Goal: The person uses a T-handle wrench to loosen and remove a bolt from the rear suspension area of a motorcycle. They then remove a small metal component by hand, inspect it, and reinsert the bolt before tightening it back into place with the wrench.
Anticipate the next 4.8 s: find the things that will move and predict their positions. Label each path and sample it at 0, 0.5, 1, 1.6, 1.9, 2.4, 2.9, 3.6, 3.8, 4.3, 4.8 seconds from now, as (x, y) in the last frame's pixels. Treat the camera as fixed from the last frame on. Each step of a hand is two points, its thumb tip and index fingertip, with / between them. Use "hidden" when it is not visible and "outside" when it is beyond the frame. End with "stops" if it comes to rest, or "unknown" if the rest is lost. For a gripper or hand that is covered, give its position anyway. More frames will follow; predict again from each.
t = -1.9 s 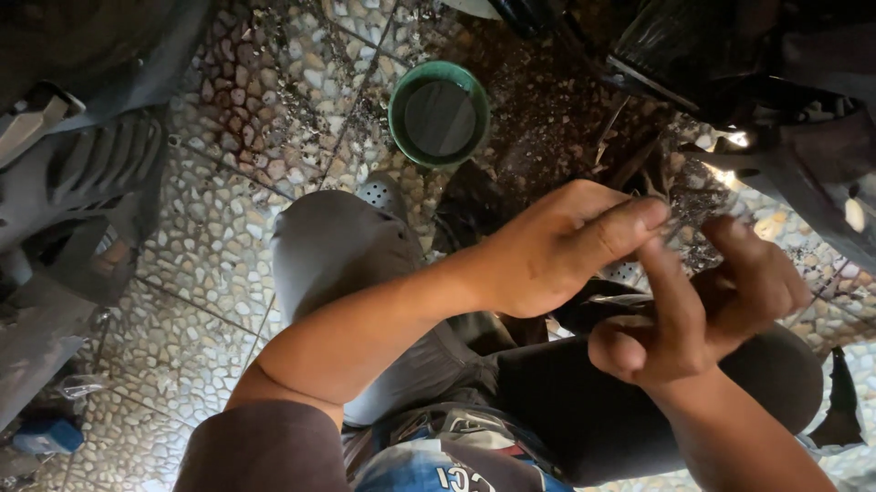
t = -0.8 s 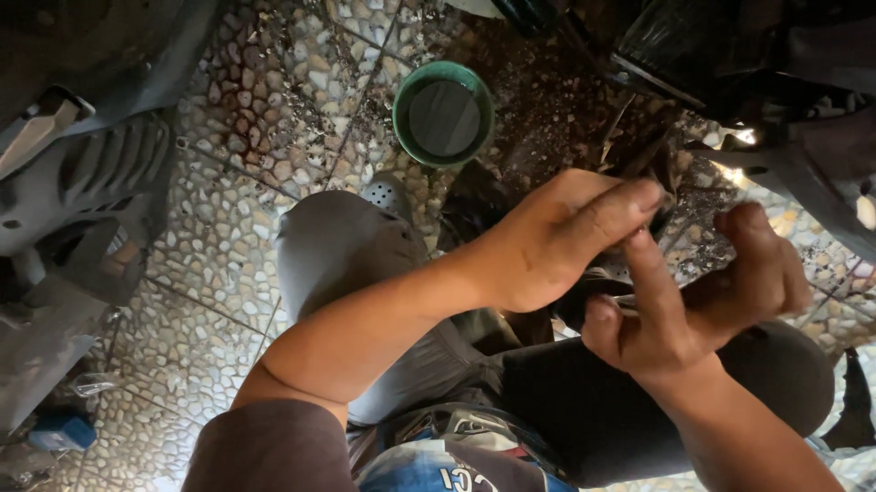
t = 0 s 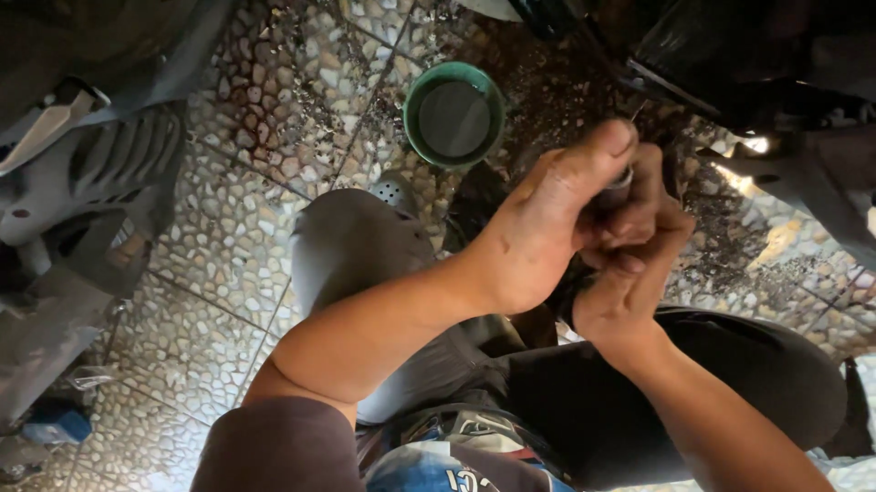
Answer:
metal T-handle socket wrench: (615, 191) (574, 306) (584, 309) (592, 304) (591, 303) (496, 209) (504, 208) (508, 209) (616, 243) (620, 261) (624, 279)
left hand: (622, 124)/(601, 234) (649, 212)/(642, 275) (677, 198)/(617, 275) (692, 215)/(658, 274) (670, 220)/(656, 280) (679, 214)/(635, 267) (695, 208)/(680, 261) (683, 183)/(641, 247) (633, 156)/(614, 223) (647, 193)/(629, 278) (674, 210)/(655, 264)
right hand: (624, 275)/(633, 218) (654, 294)/(678, 179) (670, 369)/(653, 251) (670, 322)/(675, 233) (665, 327)/(665, 236) (678, 314)/(670, 229) (751, 345)/(673, 235) (721, 314)/(663, 227) (680, 232)/(669, 192) (584, 245)/(587, 231) (675, 230)/(682, 196)

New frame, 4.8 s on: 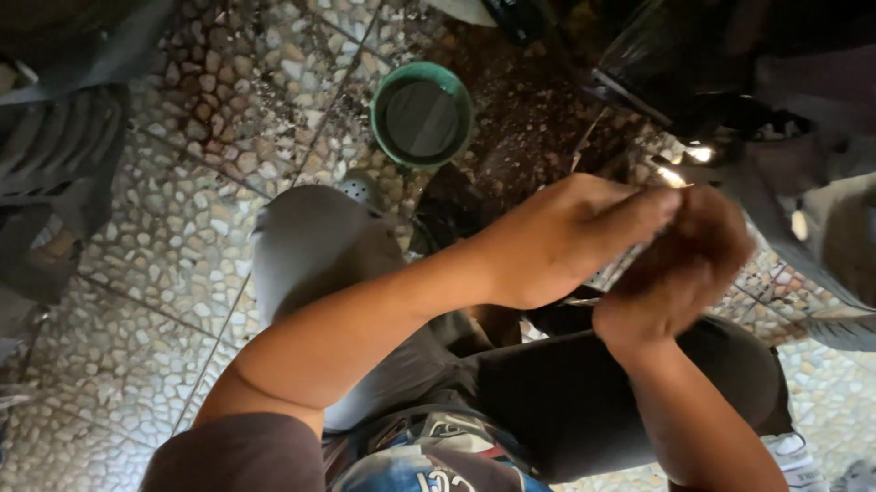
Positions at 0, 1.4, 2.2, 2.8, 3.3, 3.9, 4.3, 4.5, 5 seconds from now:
metal T-handle socket wrench: (619, 269) (529, 330) (708, 385) (813, 173) (741, 174) (682, 179) (615, 191) (586, 195) (617, 201)
small metal bolt: hidden hidden outside (656, 149) (580, 116) (560, 139) (537, 87) (542, 82) (537, 91)
left hand: (677, 200)/(648, 255) (582, 339)/(550, 360) outside (631, 136)/(639, 113) (550, 110)/(564, 82) (536, 146)/(532, 122) (507, 90)/(498, 53) (508, 81)/(505, 48) (515, 85)/(523, 54)
right hand: (666, 223)/(669, 192) (485, 292)/(495, 275) (670, 291)/(668, 270) (747, 222)/(726, 248) (682, 270)/(670, 286) (661, 259)/(659, 261) (654, 266)/(655, 256) (649, 265)/(640, 271) (656, 264)/(644, 274)

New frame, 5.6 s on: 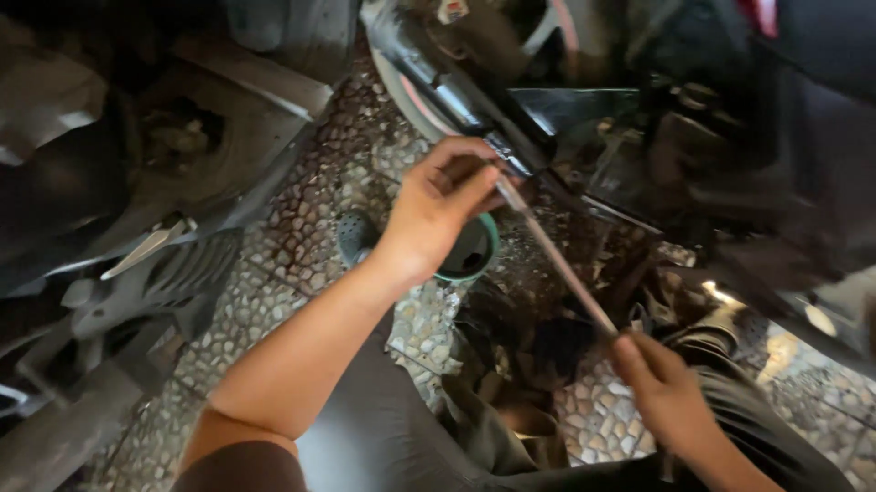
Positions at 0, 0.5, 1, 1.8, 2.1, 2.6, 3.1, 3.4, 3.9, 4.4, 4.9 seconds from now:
metal T-handle socket wrench: (564, 269) (548, 264) (581, 247) (591, 245) (600, 238) (597, 240) (595, 242) (600, 234) (599, 240) (595, 262) (591, 305)
left hand: (490, 172)/(493, 156) (523, 131)/(518, 119) (618, 115)/(624, 107) (620, 135)/(634, 119) (622, 137)/(641, 108) (622, 139)/(645, 114) (608, 152)/(644, 120) (604, 153)/(647, 109) (612, 148)/(653, 110) (611, 148)/(656, 123) (605, 144)/(644, 135)
right hand: (621, 338)/(616, 360) (584, 351)/(560, 330) (529, 362)/(526, 333) (524, 332)/(522, 321) (559, 314)/(543, 307) (553, 311)/(537, 306) (536, 312)/(531, 303) (544, 306)/(540, 298) (551, 299)/(532, 307) (548, 337)/(541, 334) (593, 395)/(581, 398)

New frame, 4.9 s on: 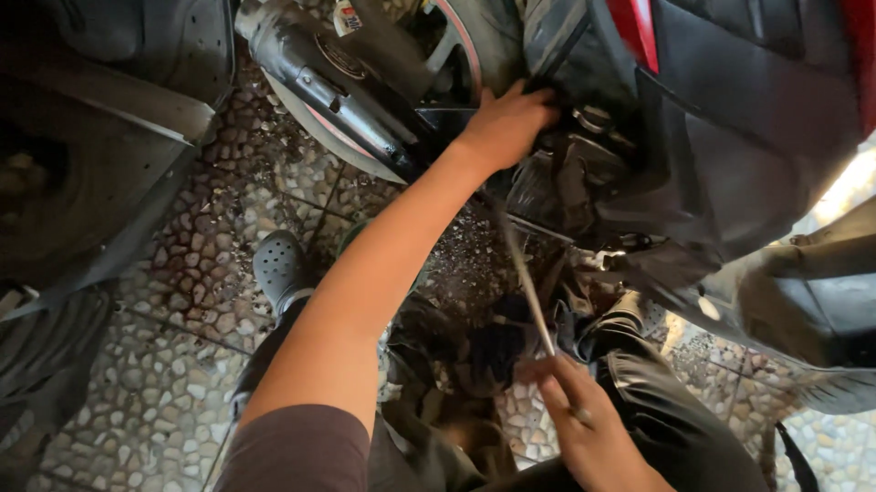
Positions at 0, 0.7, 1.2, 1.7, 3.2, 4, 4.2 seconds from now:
metal T-handle socket wrench: (528, 290) (530, 326) (535, 320) (528, 276) (471, 271) (518, 240) (516, 233)
left hand: (517, 132)/(550, 120) (521, 139)/(533, 114) (524, 117)/(534, 103) (408, 136)/(410, 128) (401, 152)/(413, 151) (535, 113)/(536, 104) (529, 112)/(536, 102)
right hand: (542, 375)/(532, 379) (550, 388)/(542, 396) (559, 383)/(550, 391) (565, 365)/(546, 374) (499, 385)/(494, 385) (504, 322)/(497, 331) (513, 298)/(495, 314)

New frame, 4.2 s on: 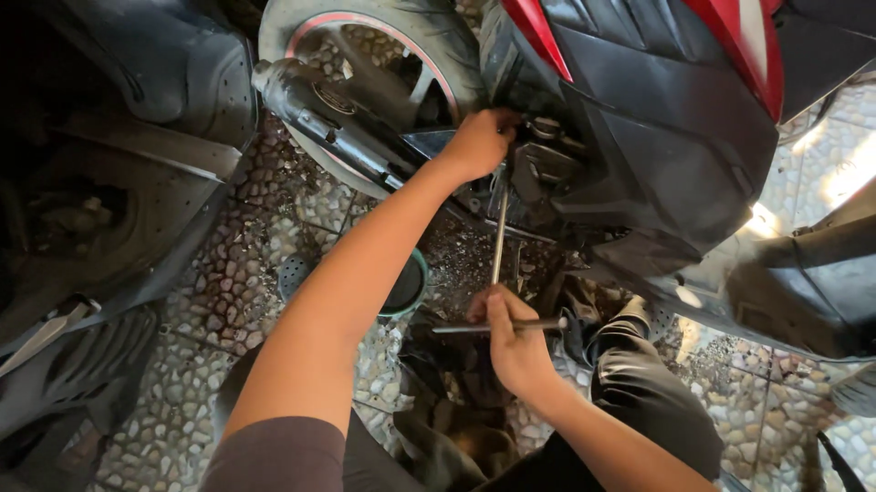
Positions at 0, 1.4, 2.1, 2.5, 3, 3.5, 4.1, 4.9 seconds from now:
metal T-handle socket wrench: (500, 239) (501, 232) (523, 213) (508, 235) (471, 227) (491, 200) (491, 223) (488, 228)
left hand: (512, 131)/(518, 121) (513, 139)/(512, 131) (447, 209)/(461, 200) (446, 295)/(476, 258) (426, 270)/(415, 270) (470, 302)/(477, 326) (485, 309)/(499, 340) (446, 284)/(437, 281)
right hand: (491, 296)/(477, 313) (474, 270)/(476, 292) (512, 249)/(503, 257) (467, 270)/(519, 228) (517, 274)/(547, 242) (471, 233)/(453, 233) (474, 248)/(459, 263) (498, 250)/(487, 270)

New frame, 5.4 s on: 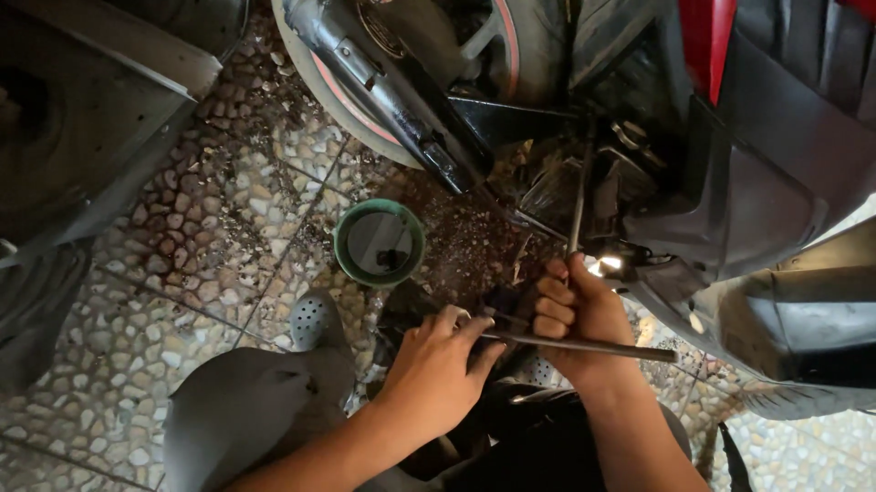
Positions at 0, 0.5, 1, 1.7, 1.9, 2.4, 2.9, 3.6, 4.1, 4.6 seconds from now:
metal T-handle socket wrench: (576, 235) (578, 225) (573, 221) (564, 240) (568, 233) (565, 224) (560, 242) (573, 236) (565, 245) (572, 244)
left hand: (501, 351)/(486, 319) (491, 335)/(487, 329) (496, 321)/(495, 316) (539, 335)/(564, 322) (528, 347)/(478, 309) (534, 383)/(540, 359) (566, 383)/(587, 334) (578, 383)/(565, 307) (488, 343)/(465, 304) (550, 368)/(528, 288)
right hand: (579, 253)/(567, 274) (586, 241)/(581, 258) (576, 238)/(574, 261) (562, 215)/(554, 226) (575, 209)/(574, 228) (564, 210)/(560, 230) (575, 206)/(564, 220) (585, 200)/(575, 213) (575, 201)/(568, 213) (572, 202)/(568, 214)

